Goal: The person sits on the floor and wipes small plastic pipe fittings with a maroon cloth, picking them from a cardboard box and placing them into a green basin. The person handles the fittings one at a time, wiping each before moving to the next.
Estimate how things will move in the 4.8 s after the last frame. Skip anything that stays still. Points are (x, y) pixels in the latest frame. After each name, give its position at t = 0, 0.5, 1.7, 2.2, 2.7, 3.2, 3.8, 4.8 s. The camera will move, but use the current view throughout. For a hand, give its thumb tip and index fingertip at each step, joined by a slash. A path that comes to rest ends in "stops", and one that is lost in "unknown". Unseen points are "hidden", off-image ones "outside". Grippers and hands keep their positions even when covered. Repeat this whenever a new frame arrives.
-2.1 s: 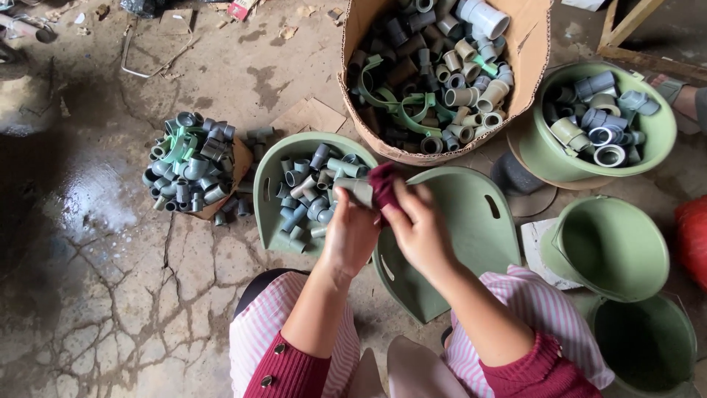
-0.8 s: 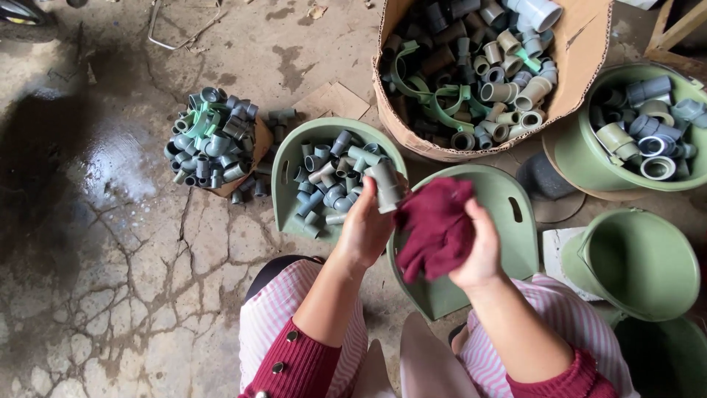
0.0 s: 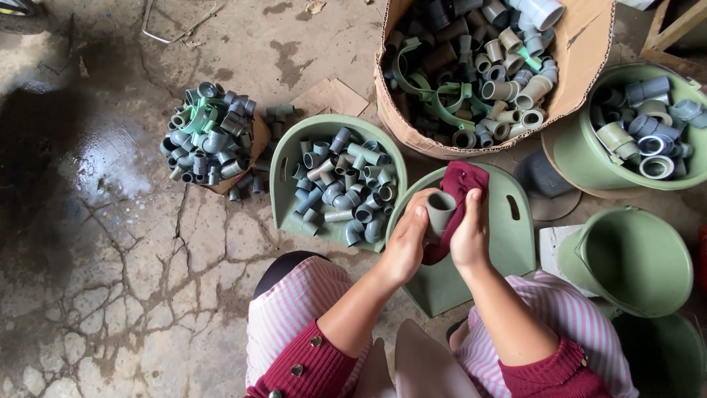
maroon cloth: (458, 199) (470, 198) (584, 136) (470, 113) (438, 71) (460, 85) (449, 64) (450, 200)
gray-green pipe coupler: (440, 211) (399, 195) hidden (615, 103) stops
blue-gray pipe elbow: hidden hidden hidden hidden hidden hidden (454, 25) (419, 172)
left hand: (418, 205)/(445, 199) (384, 179)/(420, 180) (431, 185)/(428, 167) (340, 127)/(353, 123) (348, 119)/(358, 116) (365, 113)/(371, 110) (354, 124)/(363, 120) (400, 159)/(417, 170)
right hand: (475, 187)/(473, 172) (466, 202)/(475, 196) (624, 100)/(601, 109) (468, 104)/(465, 86) (436, 56)/(453, 28) (423, 67)/(424, 41) (454, 45)/(465, 32) (403, 238)/(410, 193)

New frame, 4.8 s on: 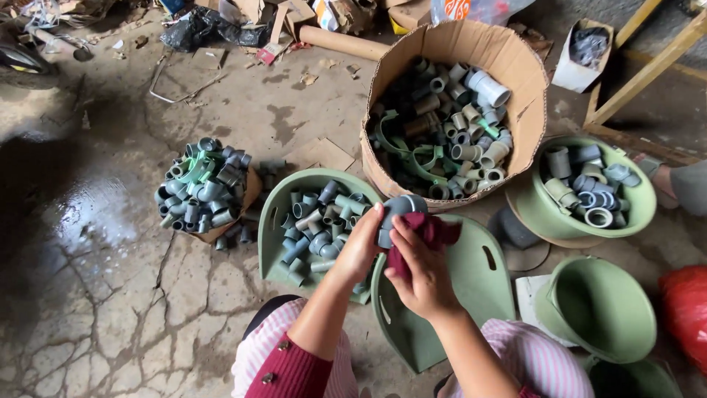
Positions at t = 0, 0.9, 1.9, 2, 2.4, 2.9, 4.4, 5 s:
maroon cloth: (425, 238) (432, 224) (411, 245) (418, 239) (401, 278) (448, 221) (436, 228) (434, 243)
blue-gray pipe elbow: (400, 216) hidden hidden (408, 273) (383, 260) (418, 245) (419, 253) (397, 234)
left hand: (383, 204)/(398, 214) (393, 221)/(401, 233) (402, 218)/(392, 240) (419, 237)/(404, 251) (377, 209)/(386, 234) (422, 246)/(414, 225) (404, 255)/(415, 225) (415, 255)/(395, 216)
right hand: (387, 271)/(391, 231) (409, 243)/(415, 213) (416, 246)/(420, 222) (432, 232)/(413, 220) (393, 243)/(378, 247) (442, 211)/(445, 211) (424, 226)/(429, 209) (439, 241)/(437, 217)

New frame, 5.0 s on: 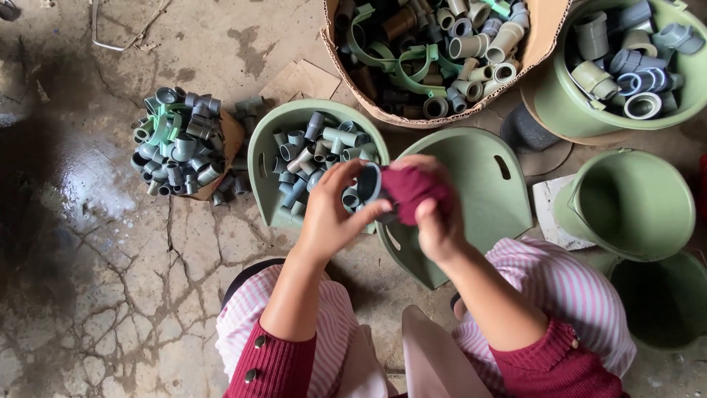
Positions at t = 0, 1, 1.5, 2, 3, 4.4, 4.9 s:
maroon cloth: (415, 191) (412, 214) (452, 187) (408, 207) (438, 204) (390, 243) (418, 182)
blue-gray pipe elbow: (371, 184) (376, 229) (425, 181) (382, 202) (410, 217) hidden hidden
left hand: (394, 207)/(367, 161) (364, 165)/(405, 166) (425, 209)/(411, 165) (373, 169)/(411, 168) (389, 176)/(433, 195) (312, 205)/(306, 211) (329, 130)/(312, 119)
right hand: (419, 189)/(417, 156) (404, 227)/(390, 184) (473, 148)/(454, 161) (378, 216)/(402, 198) (444, 212)/(414, 184) (403, 247)/(386, 233) (433, 188)/(420, 151)

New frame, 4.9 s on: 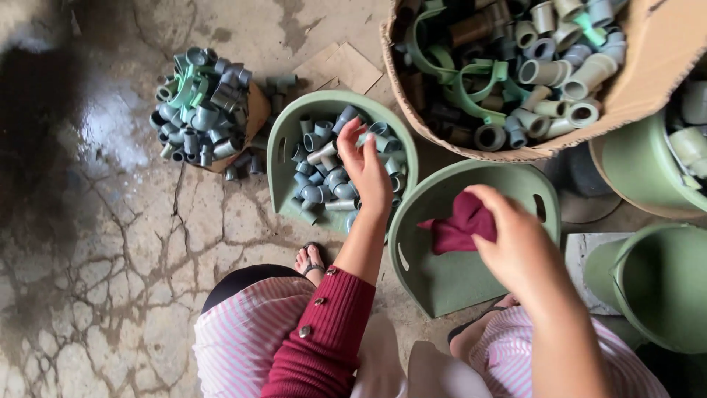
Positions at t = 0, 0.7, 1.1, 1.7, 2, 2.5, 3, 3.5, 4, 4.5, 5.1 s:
maroon cloth: (462, 224) (478, 278) (523, 230) (462, 245) (446, 252) (440, 240) (464, 227) (448, 242) (464, 277) (451, 245) (447, 242)
large gray-green pipe adapter: hidden hidden (514, 118) (438, 229) (427, 233) (440, 227) (453, 253) (423, 228) (434, 238) (418, 223) (432, 227)
left hand: (369, 137)/(354, 122) (490, 144)/(470, 139) (521, 145)/(501, 122) (441, 239)/(441, 245) (430, 239)/(424, 256) (432, 252)/(426, 244) (434, 237)/(428, 244) (406, 208)/(418, 221) (403, 256)/(410, 238) (395, 212)/(404, 217) (419, 249)/(431, 256)
right hand: (478, 236)/(473, 189) (487, 285)/(476, 253) (517, 246)/(521, 201) (432, 255)/(469, 208) (421, 257)/(439, 231) (426, 247)/(441, 206) (460, 232)/(438, 236) (433, 258)/(433, 221) (437, 251)/(435, 257) (449, 276)/(446, 263) (455, 213)/(424, 223)

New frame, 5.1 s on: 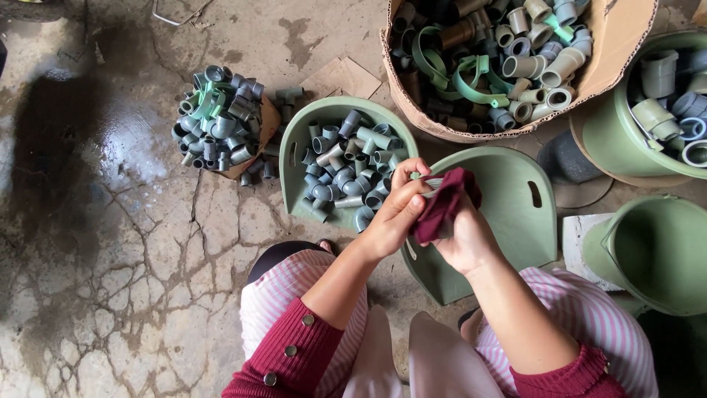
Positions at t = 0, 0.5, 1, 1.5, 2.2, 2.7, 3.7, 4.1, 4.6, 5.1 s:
maroon cloth: (445, 203) (451, 186) (427, 200) (447, 205) (459, 194) outside (485, 131) (482, 90) (490, 78) (475, 138)
large gray-green pipe adapter: (431, 185) (425, 197) (413, 183) (425, 203) (433, 192) outside outside stops
left hand: (421, 196)/(431, 205) (410, 180)/(402, 195) (397, 175)/(410, 183) (394, 172)/(416, 177) (421, 180)/(424, 182) (436, 177)/(442, 168) (462, 96)/(465, 82) (439, 43)/(441, 8) (442, 38)/(431, 31) (449, 136)/(442, 119)
right hand: (450, 178)/(424, 189) (443, 175)/(424, 171) (401, 193)/(400, 182) (438, 186)/(429, 190) (459, 166)/(432, 183) outside (495, 148)/(487, 114) (479, 122)/(485, 74) (484, 100)/(489, 61) (479, 152)/(478, 118)

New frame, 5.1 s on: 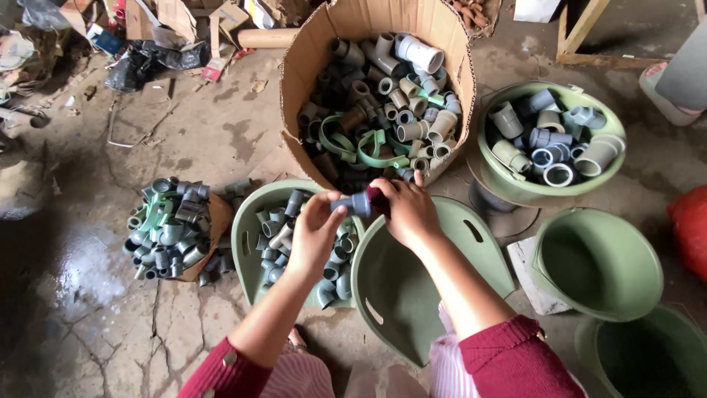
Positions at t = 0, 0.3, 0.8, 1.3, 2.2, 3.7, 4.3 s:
maroon cloth: (379, 201) (334, 280) (344, 286) (347, 268) (365, 270) (355, 280) (347, 271)
small blue-gray pipe reducer: (352, 205) (313, 257) (327, 271) (328, 263) (336, 260) (315, 261) (322, 262)
left hand: (345, 208)/(339, 194) (320, 257)/(314, 242) (337, 272)/(338, 254) (321, 249)/(334, 233) (320, 248)/(331, 240) (288, 252)/(311, 247) (299, 242)/(329, 256)
right hand: (387, 212)/(375, 185) (318, 296)/(311, 255) (338, 297)/(330, 268) (322, 264)/(327, 254) (336, 278)/(338, 257) (339, 241)/(339, 260) (327, 282)/(331, 255)

